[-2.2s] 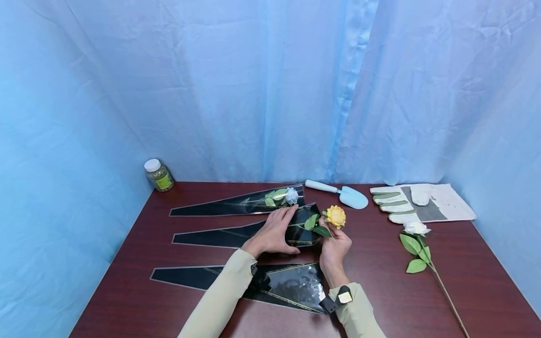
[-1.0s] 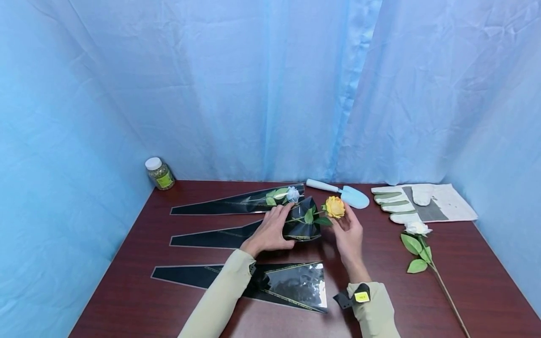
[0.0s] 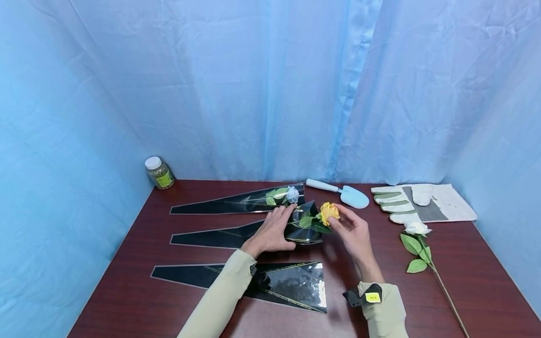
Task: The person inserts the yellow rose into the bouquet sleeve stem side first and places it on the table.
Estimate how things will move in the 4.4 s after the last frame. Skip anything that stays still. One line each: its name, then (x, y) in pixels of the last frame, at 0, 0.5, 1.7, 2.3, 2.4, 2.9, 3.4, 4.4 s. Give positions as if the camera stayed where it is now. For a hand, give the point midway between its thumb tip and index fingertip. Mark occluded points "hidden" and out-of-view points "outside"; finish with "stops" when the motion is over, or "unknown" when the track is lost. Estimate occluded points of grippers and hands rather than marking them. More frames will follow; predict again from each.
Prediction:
yellow rose: (326, 214) (323, 217) (320, 221) (316, 222) stops
right hand: (335, 210) (330, 213) (328, 218) (321, 221) (320, 221) (320, 220) (324, 220) (324, 222)

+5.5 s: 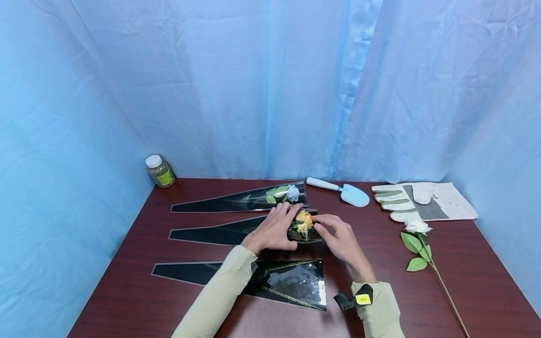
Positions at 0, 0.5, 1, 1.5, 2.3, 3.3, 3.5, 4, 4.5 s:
left hand: (305, 222) (304, 221) (302, 220) (299, 218) (289, 226) unknown
right hand: (316, 220) (314, 219) (313, 219) (309, 228) (311, 231) (311, 231) (311, 230) (313, 225) (325, 230)

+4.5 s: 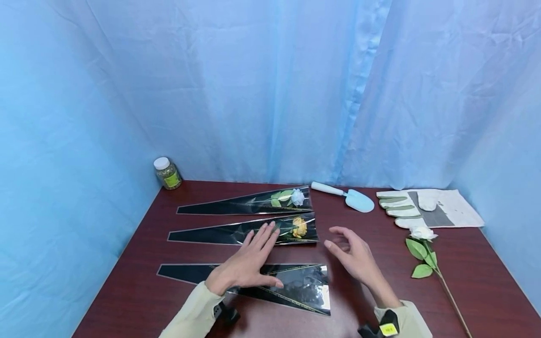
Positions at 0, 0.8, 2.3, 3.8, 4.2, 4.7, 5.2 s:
black bouquet sleeve: (260, 291) (260, 291) (245, 275) (248, 274) (246, 274) stops
left hand: (285, 253) (298, 288) unknown
right hand: (330, 234) (330, 284) (323, 272) (331, 244) (332, 242) (326, 245) (320, 253)

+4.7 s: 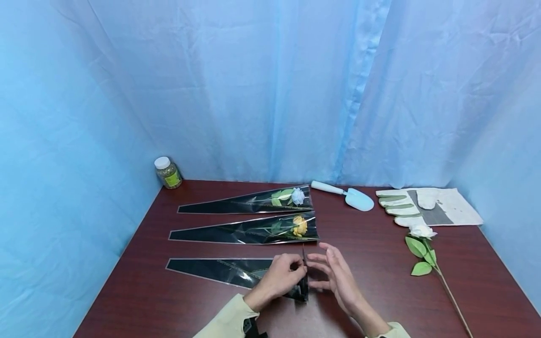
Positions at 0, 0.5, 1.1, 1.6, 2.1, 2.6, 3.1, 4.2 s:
black bouquet sleeve: (247, 272) (244, 272) (244, 274) (243, 274) (242, 275) (243, 274) (243, 274) (238, 294)
right hand: (327, 243) (321, 252) (309, 255) (309, 253) (315, 252) (321, 261) (322, 263) (326, 263)

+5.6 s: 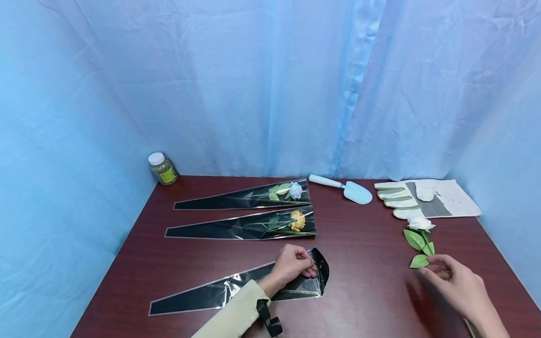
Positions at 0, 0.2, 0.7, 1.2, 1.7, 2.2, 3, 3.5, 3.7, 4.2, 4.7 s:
white rose: (429, 252) (429, 252) (429, 252) (431, 254) (431, 254) (429, 247) (438, 238) (443, 236) (443, 238) (441, 239) (431, 232)
right hand: (424, 260) (440, 263) (450, 285) (447, 285) (445, 284) (438, 281) (430, 256) (424, 246) (424, 243) (414, 237) (404, 231)

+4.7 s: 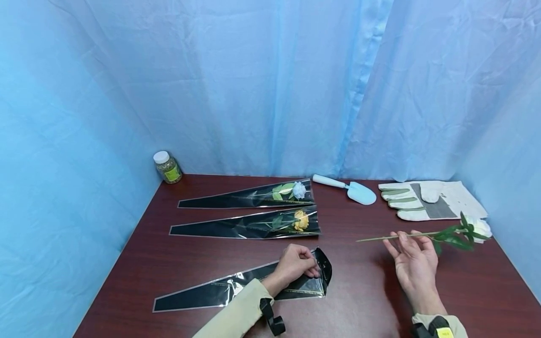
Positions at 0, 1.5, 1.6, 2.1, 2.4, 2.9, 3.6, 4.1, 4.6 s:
white rose: (436, 234) (383, 236) (382, 237) (370, 234) (364, 230) (363, 233) (358, 235) (358, 234) (352, 237)
left hand: (321, 262) (320, 258) (320, 258) (321, 254) (319, 253) (320, 251) (322, 245) stops
right hand: (409, 233) (359, 243) (359, 243) (349, 241) (345, 238) (347, 237) (340, 235) (356, 228) (351, 233)

